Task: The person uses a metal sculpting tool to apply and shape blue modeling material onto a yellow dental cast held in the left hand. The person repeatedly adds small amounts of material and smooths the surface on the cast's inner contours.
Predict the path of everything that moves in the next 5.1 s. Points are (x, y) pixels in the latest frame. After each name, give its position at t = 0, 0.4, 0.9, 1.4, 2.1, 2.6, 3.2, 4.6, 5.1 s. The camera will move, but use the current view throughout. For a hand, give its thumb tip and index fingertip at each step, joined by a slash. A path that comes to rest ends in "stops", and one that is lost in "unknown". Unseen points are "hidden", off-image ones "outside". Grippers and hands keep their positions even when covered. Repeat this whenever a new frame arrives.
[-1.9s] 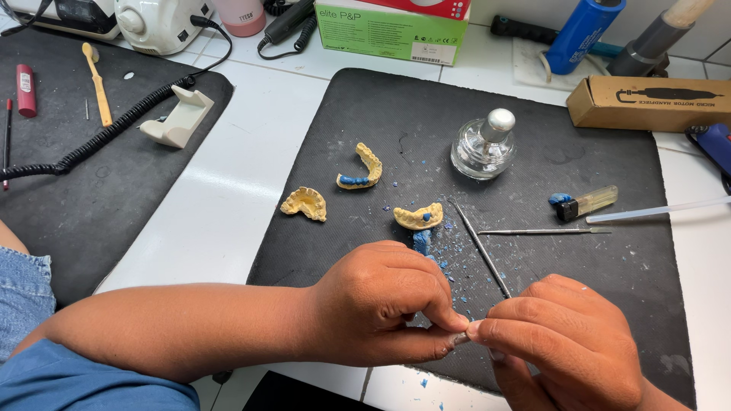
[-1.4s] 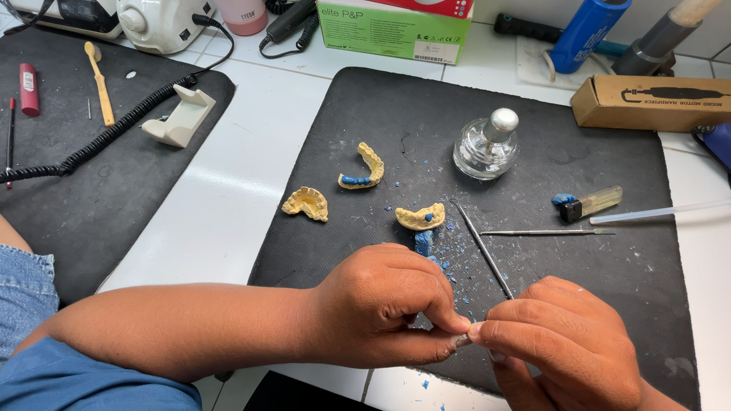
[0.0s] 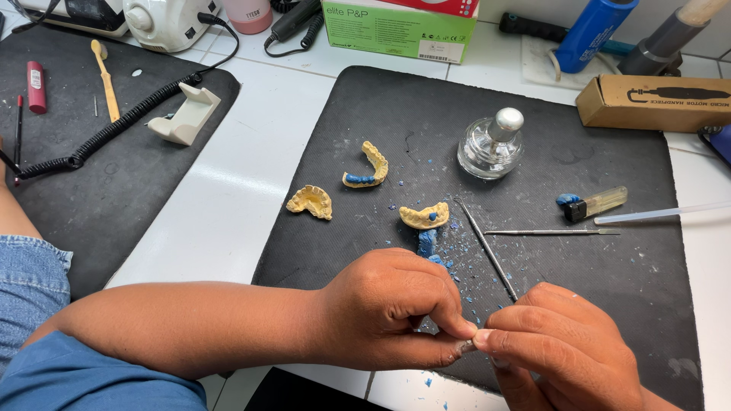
metal sculpting knife with silver handle: hidden hidden hidden hidden (544, 358) (521, 338) (556, 263) (559, 226) hidden
left hand: (461, 352)/(447, 338) (465, 353)/(446, 336) (464, 354)/(448, 339) (466, 341)/(456, 326) (464, 324)/(447, 300) (447, 323)/(467, 290) (419, 201)/(409, 192) (416, 241)/(447, 209) (433, 236)/(448, 213)
right hand: (484, 345)/(486, 332) (483, 346)/(486, 336) (479, 347)/(488, 344) (482, 342)/(482, 334) (486, 330)/(490, 298) (463, 350)/(463, 326) (514, 259)/(545, 236) (543, 219)/(550, 195) unknown

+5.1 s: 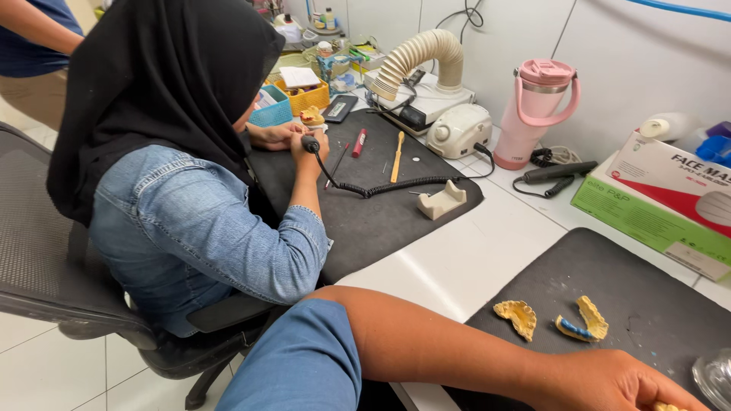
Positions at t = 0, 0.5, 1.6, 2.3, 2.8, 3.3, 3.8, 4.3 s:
yellow dental cast with one blue wax tooth: (667, 408) outside outside outside outside stops

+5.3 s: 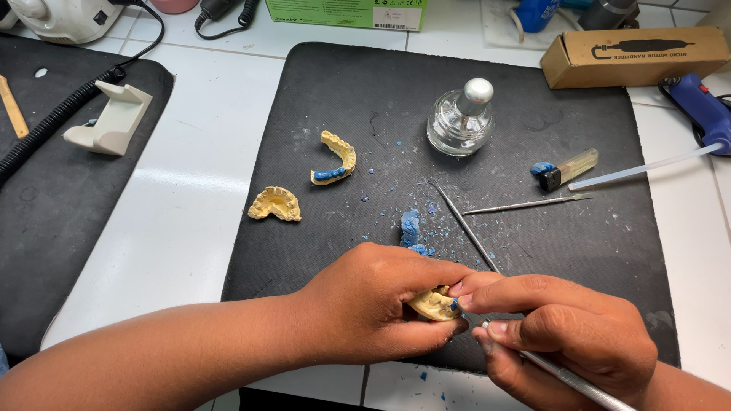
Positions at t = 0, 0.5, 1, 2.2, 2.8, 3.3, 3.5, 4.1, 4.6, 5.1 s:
metal sculpting knife with silver handle: (551, 366) (556, 372) (596, 362) (580, 360) (602, 355) (547, 347) (552, 343) (580, 365) (570, 356) (571, 352)
left hand: (448, 326)/(474, 289) (449, 329)/(471, 292) (462, 337)/(490, 294) (452, 333)/(470, 299) (454, 333)/(478, 291) (455, 357)/(491, 275) (456, 346)/(489, 242) (449, 329)/(477, 267) (444, 323)/(473, 276) (444, 326)/(473, 279)
right hand: (482, 333)/(513, 339) (482, 336)/(511, 342) (496, 335)/(526, 336) (488, 336)/(518, 335) (498, 333)/(525, 335) (491, 305)/(510, 295) (492, 302)/(511, 291) (485, 333)/(515, 333) (478, 325)/(510, 330) (478, 324)/(516, 332)

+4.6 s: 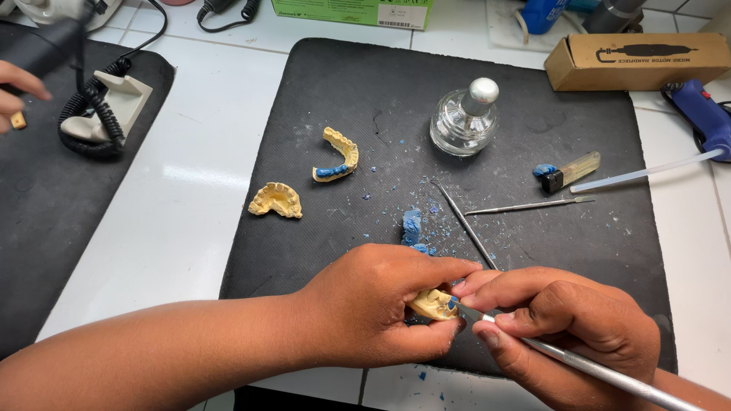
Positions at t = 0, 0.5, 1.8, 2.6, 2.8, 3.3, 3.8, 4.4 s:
metal sculpting knife with silver handle: (577, 361) (578, 357) (593, 356) (592, 358) (591, 356) (589, 362) stops
left hand: (449, 326)/(479, 279) (449, 328)/(479, 281) (452, 336)/(480, 290) (456, 344)/(487, 293) (453, 342)/(485, 295) (454, 342)/(481, 301) stops
right hand: (484, 328)/(516, 333) (483, 327)/(522, 336) (493, 334)/(532, 340) (488, 331)/(529, 340) (488, 331)/(527, 340) (483, 337)/(518, 348) stops

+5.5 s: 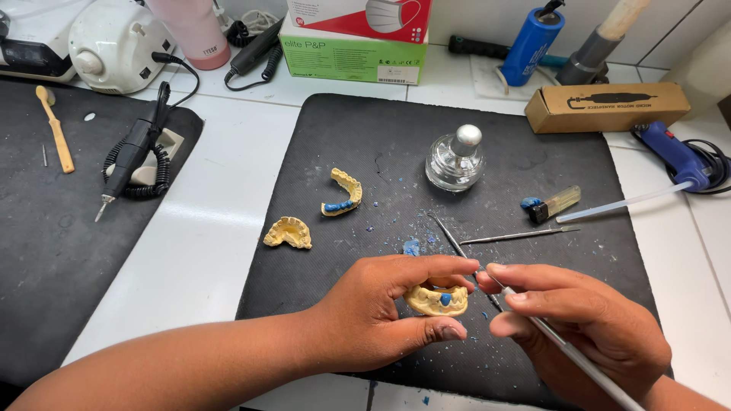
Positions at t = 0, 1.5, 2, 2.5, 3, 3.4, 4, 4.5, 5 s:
yellow dental cast with one blue wax tooth: (436, 300) (421, 281) (443, 318) (442, 323) (436, 298) (428, 287) (420, 308) (417, 314) (414, 317)
metal sculpting knife with silver handle: (564, 346) (570, 338) (571, 317) (571, 331) (566, 326) (576, 336) (533, 367) (520, 362) (518, 362)
left hand: (457, 336)/(471, 265) (438, 303)/(457, 241) (434, 333)/(479, 313) (445, 334)/(477, 286) (435, 315)/(468, 260) (429, 310)/(459, 252) (437, 321)/(460, 265) (432, 314)/(457, 272) (428, 313)/(456, 277)
right hand: (497, 329)/(511, 299) (504, 319)/(506, 304) (503, 301)/(507, 287) (508, 313)/(509, 302) (507, 310)/(506, 300) (516, 323)/(519, 309) (478, 337)/(490, 337) (467, 333)/(478, 330) (465, 334)/(477, 335)

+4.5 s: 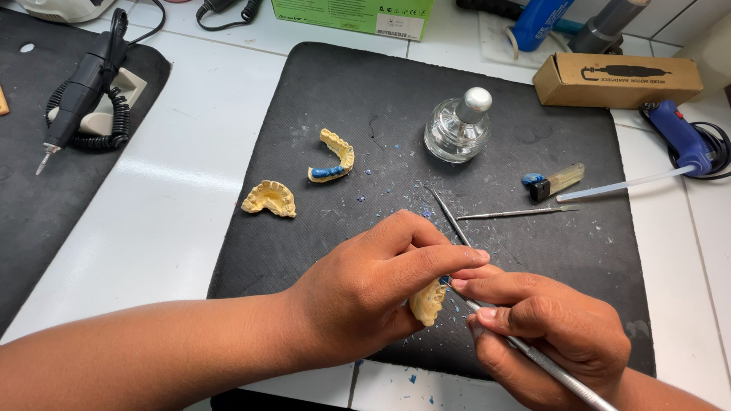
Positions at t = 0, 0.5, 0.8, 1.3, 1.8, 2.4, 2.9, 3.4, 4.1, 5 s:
yellow dental cast with one blue wax tooth: (428, 300) (425, 303) (426, 304) (428, 306) (430, 304) (434, 307) (436, 303) (437, 246) (446, 253) (457, 273)
metal sculpting knife with silver handle: (535, 355) (532, 355) (533, 356) (531, 357) (535, 363) (541, 360) (543, 359) (608, 276) (637, 322) (588, 343)
left hand: (442, 300)/(481, 257) (438, 299)/(479, 262) (439, 300)/(478, 262) (437, 299)/(480, 258) (435, 307)/(480, 253) (443, 310)/(488, 259) (447, 311)/(486, 253) (442, 284)/(464, 215) (447, 265)/(459, 254) (460, 291)/(469, 271)
right hand: (476, 320)/(491, 319) (473, 321)/(488, 324) (475, 322)/(490, 322) (476, 327)/(493, 327) (483, 332)/(497, 333) (486, 337)/(501, 331) (488, 336)/(499, 330) (561, 250)/(550, 246) (640, 281)/(545, 263) (545, 326)/(548, 320)

